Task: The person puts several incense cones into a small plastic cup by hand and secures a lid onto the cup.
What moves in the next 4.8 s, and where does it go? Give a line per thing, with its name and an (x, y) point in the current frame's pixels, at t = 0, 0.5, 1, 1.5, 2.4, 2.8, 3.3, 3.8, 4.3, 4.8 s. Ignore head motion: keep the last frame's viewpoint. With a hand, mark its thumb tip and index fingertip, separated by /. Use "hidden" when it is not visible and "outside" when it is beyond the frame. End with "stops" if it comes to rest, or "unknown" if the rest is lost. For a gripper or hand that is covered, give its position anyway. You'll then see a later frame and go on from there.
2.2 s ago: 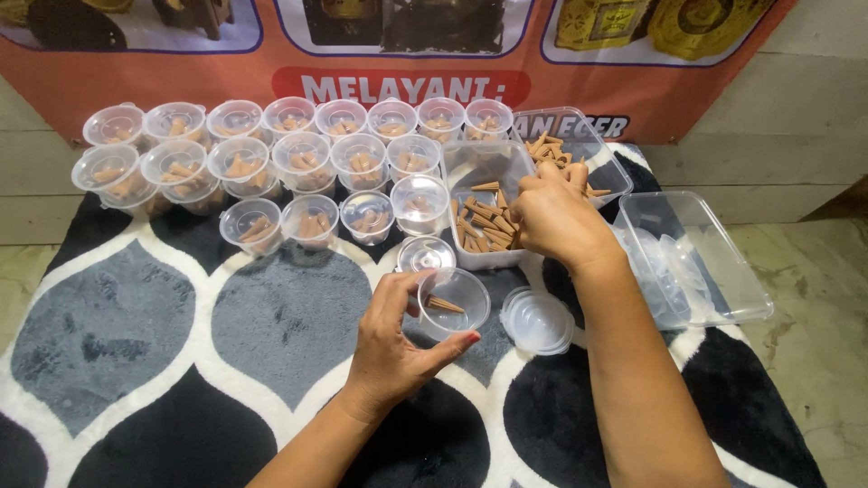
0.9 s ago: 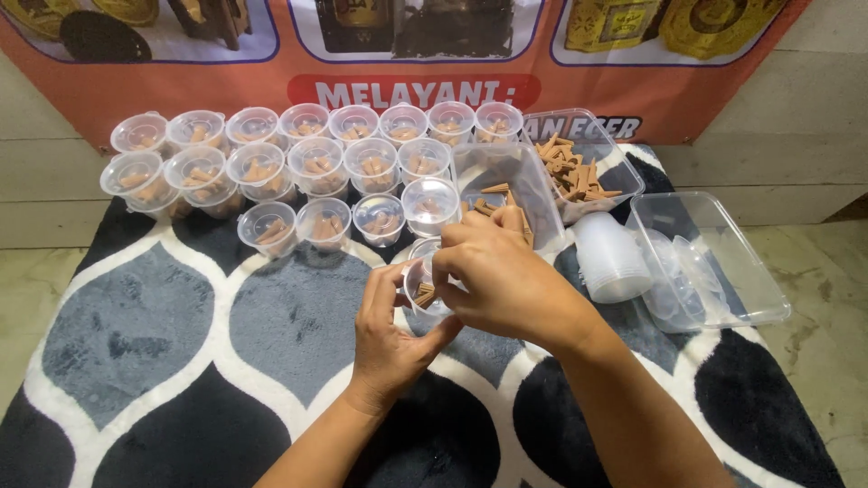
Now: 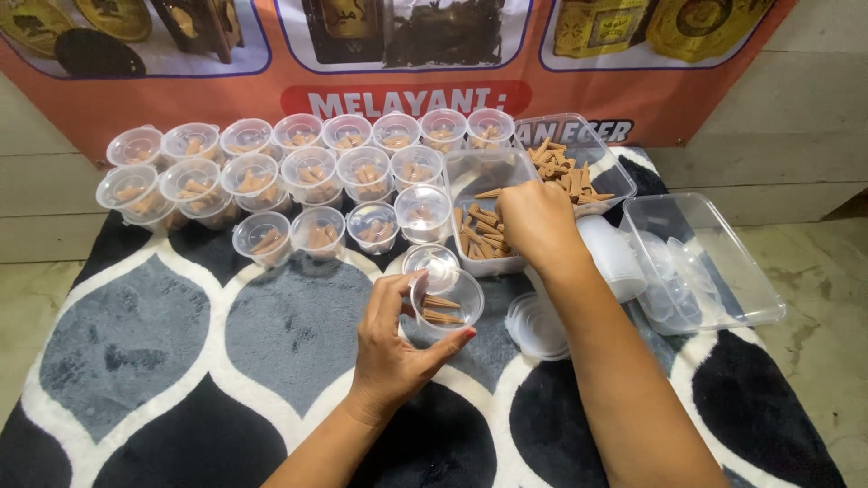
small clear plastic cup: (446, 302) (446, 305) (438, 297) (429, 297) (441, 298) (439, 297) (425, 295) (435, 293) stops
brown incense cone: hidden hidden (450, 282) (425, 299) (436, 300) (436, 300) hidden hidden hidden hidden
brown incense cone: hidden hidden hidden hidden hidden (461, 227) (425, 289) (436, 290) stops
right hand: (527, 224)/(507, 226) (515, 228)/(507, 230) (449, 282)/(450, 281) (440, 293)/(443, 298) (506, 231)/(492, 234) (472, 235)/(475, 237) (452, 280)/(452, 291) (515, 240)/(494, 245) (481, 261)/(482, 261) (480, 238)/(481, 239)

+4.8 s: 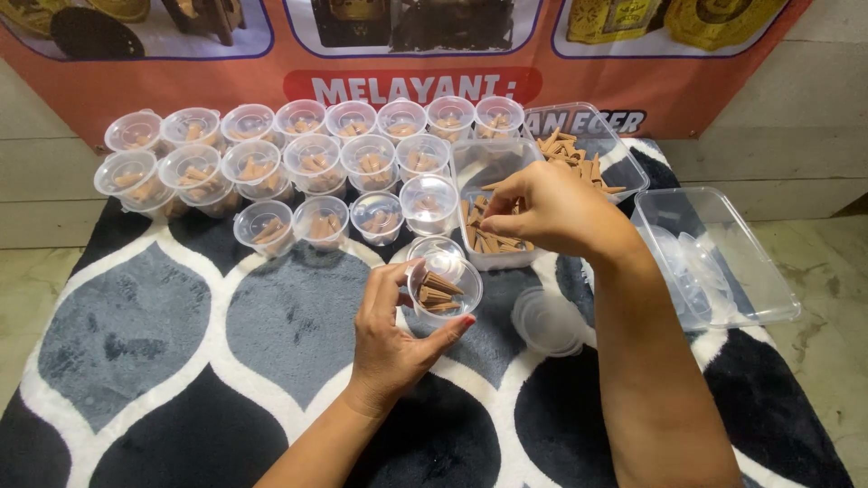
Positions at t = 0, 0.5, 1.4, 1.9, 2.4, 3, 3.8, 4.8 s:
small clear plastic cup: (443, 289) (434, 289) (461, 304) (461, 310) (460, 308) (464, 310) (442, 287) (434, 286)
round clear plastic lid: (551, 323) (551, 323) (560, 345) (554, 356) (559, 390) (576, 395) (421, 310) (424, 298)
round clear plastic lid: hidden hidden hidden hidden hidden (568, 391) (551, 405) (551, 405)
brown incense cone: (477, 222) (430, 282) hidden hidden hidden hidden hidden hidden
left hand: (470, 319)/(420, 258) (470, 320)/(419, 262) (485, 334)/(437, 273) (486, 342)/(444, 279) (484, 339)/(443, 278) (488, 342)/(446, 278) (468, 323)/(423, 261) (428, 287)/(410, 254)
right hand: (488, 229)/(488, 231) (438, 282)/(457, 288) (567, 346)/(565, 355) (572, 349)/(578, 372) (522, 397)/(573, 361) (553, 406)/(570, 346) (428, 336)/(434, 287) (443, 281)/(437, 248)

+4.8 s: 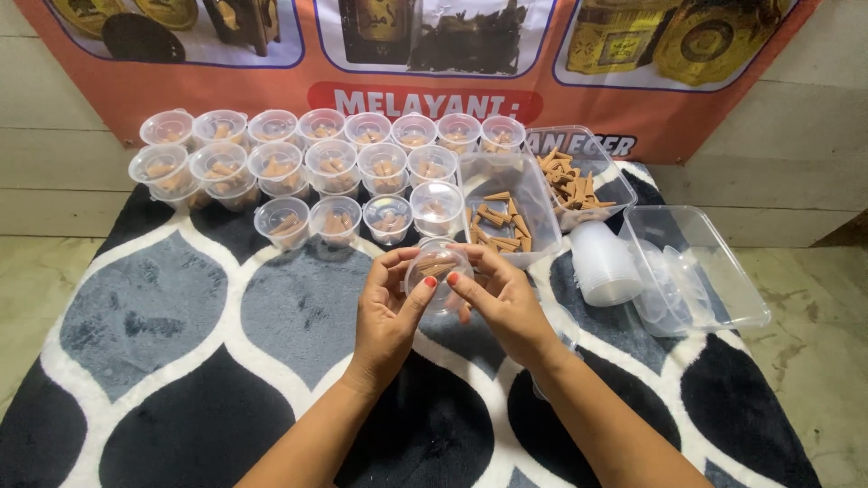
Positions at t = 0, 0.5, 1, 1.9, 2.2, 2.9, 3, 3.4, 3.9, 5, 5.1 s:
right hand: (449, 275)/(443, 247) (447, 279)/(444, 257) (446, 283)/(446, 261) (455, 278)/(462, 257) (447, 289)/(458, 259) (449, 290)/(459, 268) (444, 293)/(452, 265) (450, 281)/(462, 267) (449, 277)/(459, 261) stops

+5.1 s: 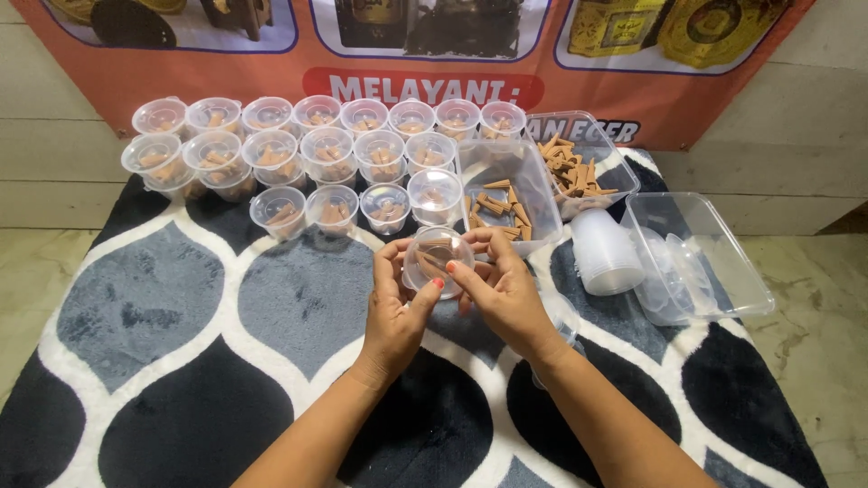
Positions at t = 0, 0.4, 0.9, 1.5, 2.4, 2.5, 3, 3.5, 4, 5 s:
small clear plastic cup: (438, 266) (444, 265) (441, 276) (442, 266) (440, 272) (445, 270) (279, 222) (211, 235) (217, 218) (219, 218)
round clear plastic lid: (439, 262) (446, 261) (441, 272) (444, 262) (440, 268) (445, 267) (278, 215) (208, 226) (216, 211) (216, 210)
lidded plastic cup of incense cones: (434, 242) (434, 242) (434, 242) (434, 242) (434, 242) (434, 242) (434, 242) (434, 242) (434, 242) (431, 264)
left hand: (440, 282)/(414, 243) (432, 278)/(414, 250) (424, 276)/(420, 254) (430, 283)/(411, 252) (449, 290)/(423, 241) (471, 311)/(421, 235) (320, 237)/(239, 197) (245, 237)/(174, 226) (227, 248)/(178, 226) (436, 274)/(437, 265)
right hand: (451, 264)/(459, 247) (456, 260)/(463, 249) (445, 273)/(459, 256) (451, 265)/(460, 249) (457, 258)/(460, 254) (460, 254)/(461, 255) (471, 245)/(464, 246) (470, 248)/(467, 257) (470, 248)/(469, 258) (472, 244)/(477, 255)

